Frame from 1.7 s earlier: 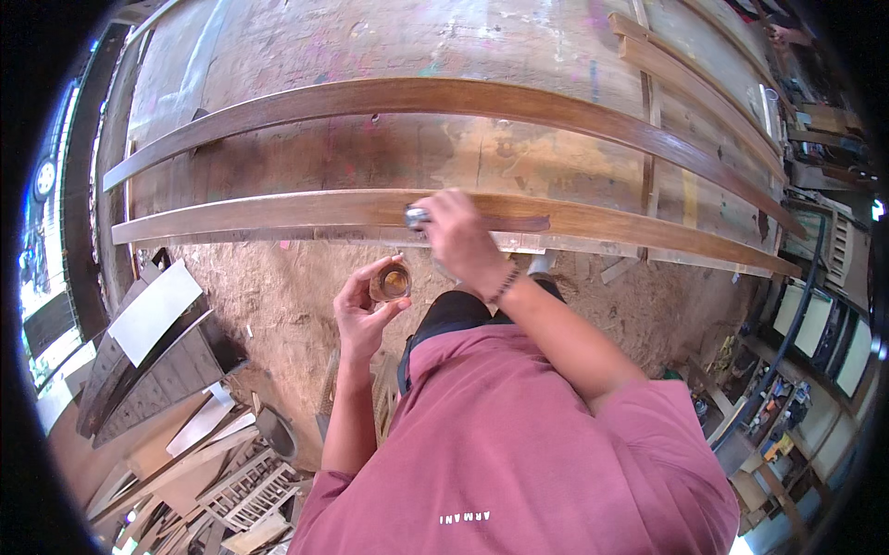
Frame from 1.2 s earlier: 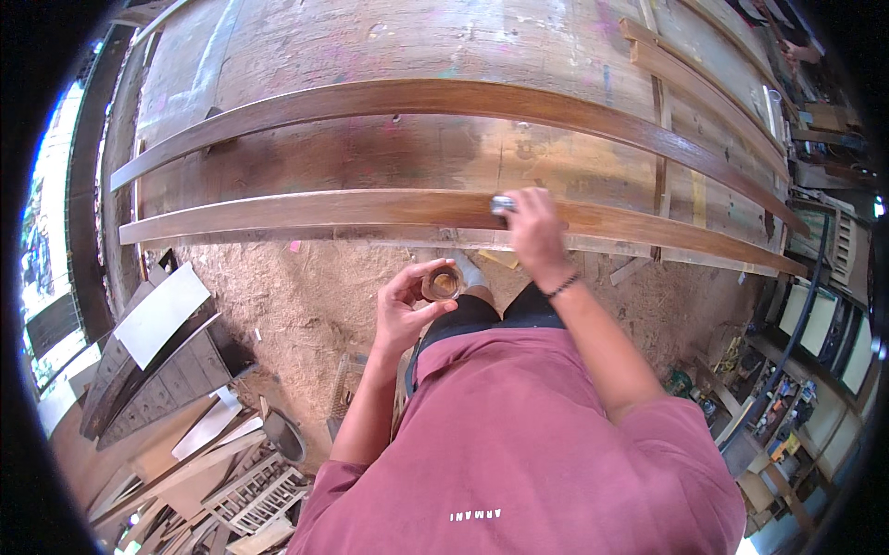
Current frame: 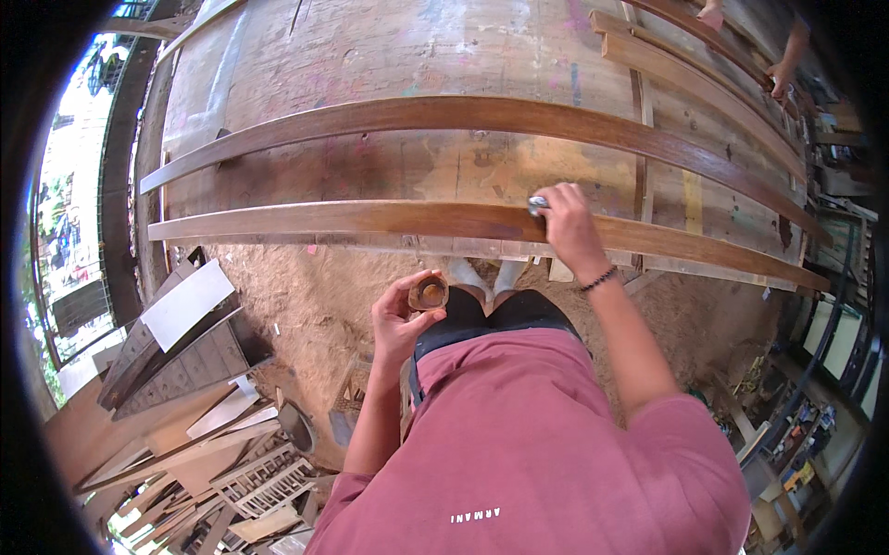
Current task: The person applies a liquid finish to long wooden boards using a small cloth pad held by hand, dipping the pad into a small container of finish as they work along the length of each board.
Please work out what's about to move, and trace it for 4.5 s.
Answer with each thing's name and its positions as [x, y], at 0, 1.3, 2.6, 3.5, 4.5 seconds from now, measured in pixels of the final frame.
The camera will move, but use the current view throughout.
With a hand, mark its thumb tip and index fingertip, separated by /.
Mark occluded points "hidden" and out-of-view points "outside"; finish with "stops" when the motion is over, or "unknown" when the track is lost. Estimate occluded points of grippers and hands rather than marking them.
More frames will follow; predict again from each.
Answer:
small clear cup of amber finish: [429, 294] [341, 254] [312, 266] [309, 275] [289, 258]
small wadded cloth pad: [538, 205] [489, 223] [414, 226] [367, 233] [361, 204]
left hand: [445, 313]/[428, 272] [349, 277]/[347, 233] [317, 289]/[318, 249] [323, 296]/[311, 253] [293, 280]/[296, 239]
right hand: [544, 209]/[540, 199] [495, 231]/[495, 219] [423, 233]/[418, 219] [380, 237]/[372, 227] [370, 207]/[364, 199]

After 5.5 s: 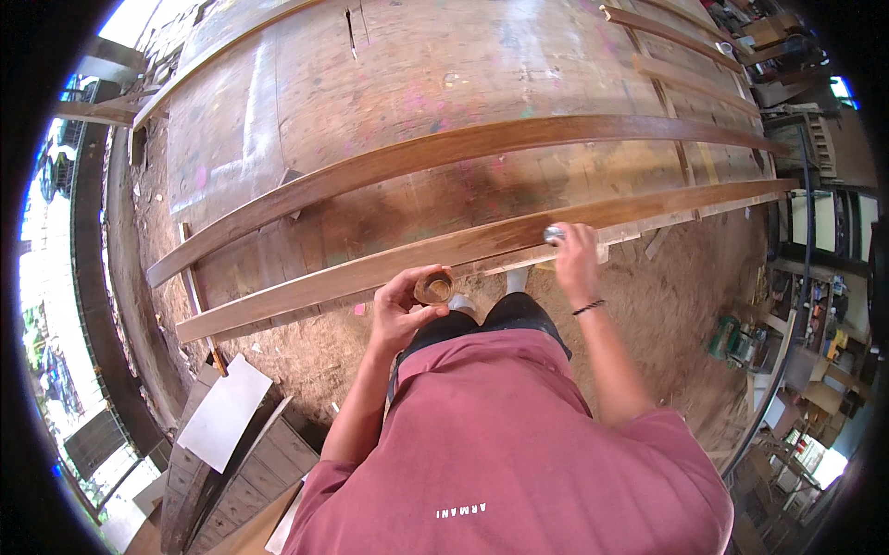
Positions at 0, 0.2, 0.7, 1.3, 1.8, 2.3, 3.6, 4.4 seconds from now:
small clear cup of amber finish: [433, 287] [432, 283] [425, 275] [450, 265] [527, 256] [545, 263] [400, 286] [361, 282]
small wadded cloth pad: [553, 236] [452, 257] [468, 245] [658, 207] [658, 208] [644, 196] [527, 243] [503, 245]
left hand: [448, 311]/[437, 265] [443, 307]/[434, 262] [438, 299]/[428, 254] [462, 288]/[450, 244] [539, 280]/[526, 234] [560, 286]/[540, 239] [411, 309]/[403, 264] [367, 307]/[370, 263]
right hand: [557, 238]/[553, 229] [464, 262]/[457, 252] [479, 251]/[475, 243] [660, 209]/[663, 202] [660, 214]/[663, 207] [646, 202]/[648, 193] [532, 248]/[532, 236] [504, 252]/[511, 240]

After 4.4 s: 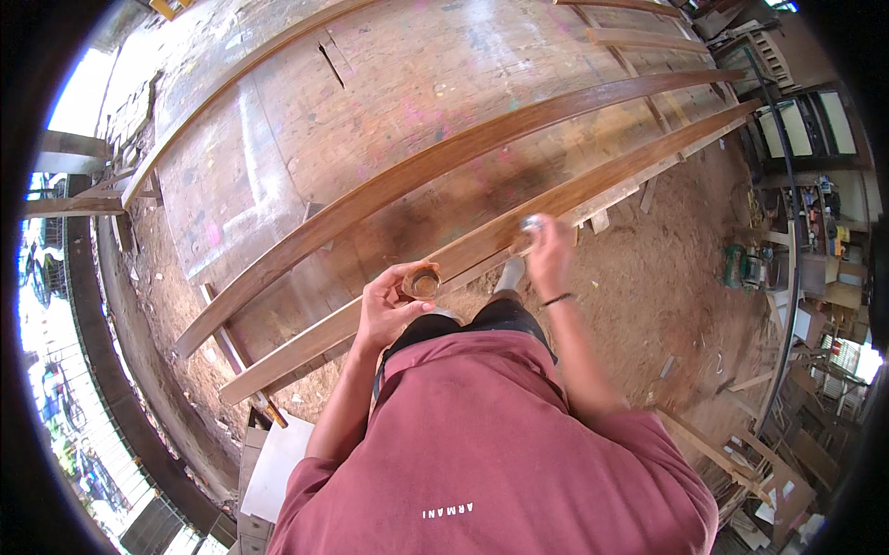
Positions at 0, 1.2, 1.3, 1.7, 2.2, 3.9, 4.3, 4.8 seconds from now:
small clear cup of amber finish: [421, 284] [403, 294] [402, 297] [406, 297] [403, 308] [453, 264] [430, 277] [389, 298]
small wadded cloth pad: [532, 225] [532, 199] [499, 221] [528, 206] [487, 232] [534, 232] [511, 243] [470, 258]
left hand: [433, 306]/[425, 265] [413, 318]/[406, 275] [413, 320]/[406, 277] [416, 321]/[409, 276] [415, 332]/[405, 283] [457, 275]/[447, 249] [435, 288]/[426, 261] [395, 305]/[387, 281]
right hand: [534, 230]/[538, 218] [533, 205]/[532, 194] [504, 222]/[501, 216] [532, 208]/[530, 198] [492, 236]/[489, 225] [535, 235]/[536, 223] [512, 247]/[513, 234] [472, 261]/[473, 249]

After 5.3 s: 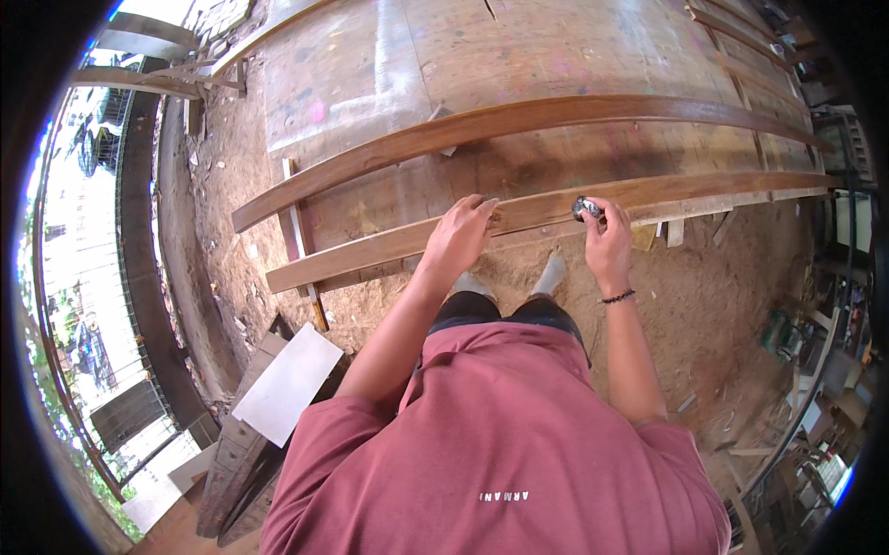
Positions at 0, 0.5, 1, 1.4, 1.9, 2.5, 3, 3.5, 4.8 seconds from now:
small clear cup of amber finish: [492, 218] [468, 229] [410, 228] [395, 235] [398, 232] [415, 233] [404, 230] [410, 234] [448, 222]
small wadded cloth pad: [586, 208] [608, 200] [546, 215] [613, 207] [562, 205] [598, 204] [519, 206] [490, 220] [662, 192]
left hand: [488, 230]/[492, 201] [464, 245]/[465, 214] [423, 240]/[407, 214] [406, 244]/[393, 219] [408, 242]/[398, 215] [425, 247]/[416, 216] [414, 243]/[407, 215] [422, 248]/[414, 219] [457, 233]/[444, 204]
right hand: [586, 212]/[591, 202] [608, 203]/[612, 193] [551, 221]/[549, 210] [605, 213]/[607, 201] [565, 213]/[569, 203] [596, 210]/[601, 201] [535, 209]/[534, 201] [518, 215]/[514, 208] [652, 196]/[654, 187]

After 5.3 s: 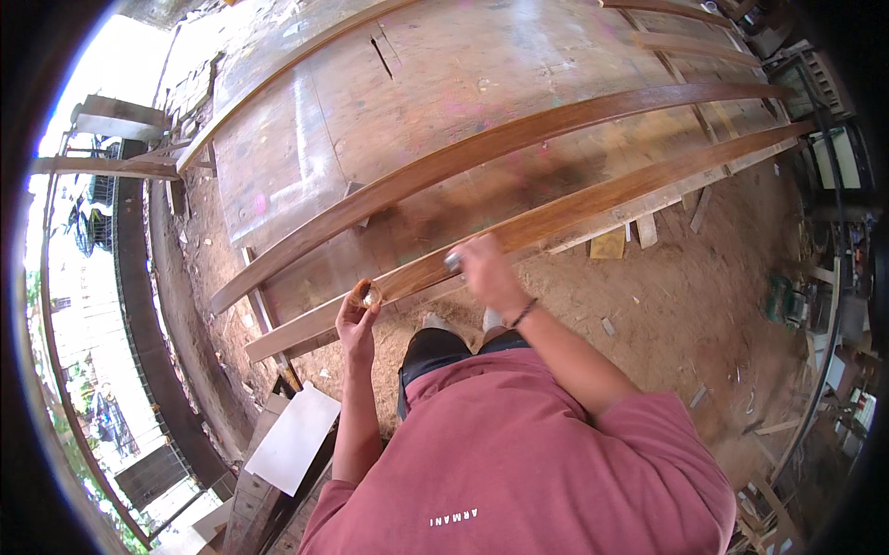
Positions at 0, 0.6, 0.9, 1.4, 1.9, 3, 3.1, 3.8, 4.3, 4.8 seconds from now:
small clear cup of amber finish: [368, 297] [351, 303] [332, 311] [324, 319] [312, 319] [316, 320] [317, 320] [317, 318] [316, 319] [305, 321]
small wadded cloth pad: [454, 262] [448, 274] [559, 221] [371, 302] [345, 326] [411, 270] [432, 259] [493, 260] [436, 288] [539, 239]
left hand: [376, 305]/[361, 282] [355, 310]/[345, 289] [339, 319]/[329, 295] [330, 331]/[324, 305] [318, 331]/[313, 305] [320, 331]/[317, 308] [321, 331]/[318, 308] [321, 332]/[319, 308] [319, 330]/[317, 307] [311, 327]/[308, 308]
right hand: [465, 261]/[457, 256] [466, 269]/[460, 264] [555, 225]/[551, 219] [386, 302]/[381, 294] [358, 321]/[351, 316] [411, 282]/[407, 274] [431, 268]/[429, 259] [478, 261]/[482, 252] [438, 293]/[442, 284] [537, 245]/[544, 235]

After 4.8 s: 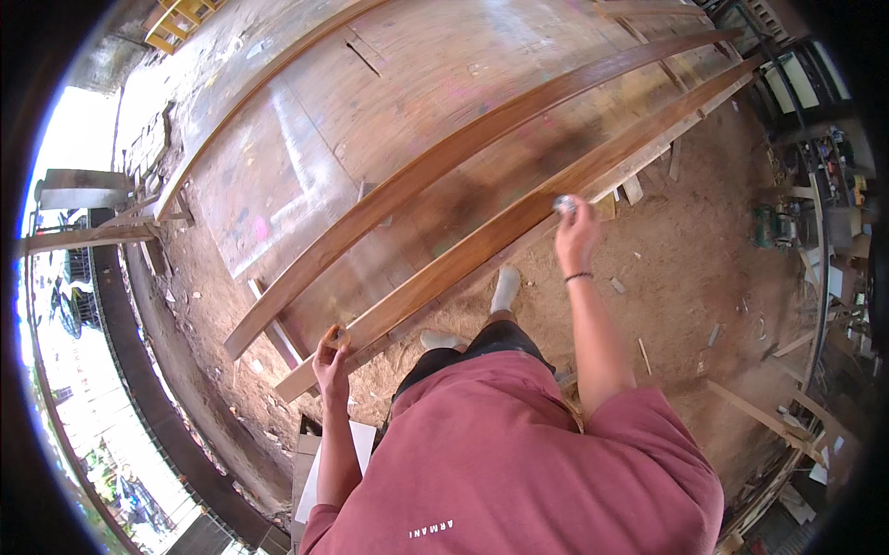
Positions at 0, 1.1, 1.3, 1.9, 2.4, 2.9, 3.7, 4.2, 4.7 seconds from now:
small clear cup of amber finish: [338, 340] [505, 255] [491, 248] [408, 289] [358, 328] [347, 341] [346, 337] stops
small wadded cloth pad: [564, 205] [547, 216] [576, 179] [569, 166] [478, 239] [444, 283] [437, 273] [390, 309] [430, 288]
left hand: [347, 344]/[337, 325] [517, 268]/[504, 242] [503, 265]/[488, 237] [422, 300]/[405, 276] [369, 335]/[352, 316] [357, 349]/[342, 328] [355, 347]/[343, 323] stops
right hand: [563, 211]/[568, 200] [558, 218]/[557, 204] [582, 189]/[576, 176] [569, 169]/[565, 165] [485, 243]/[474, 239] [458, 285]/[449, 279] [440, 276]/[429, 272] [396, 316]/[391, 306] [440, 293]/[433, 280]

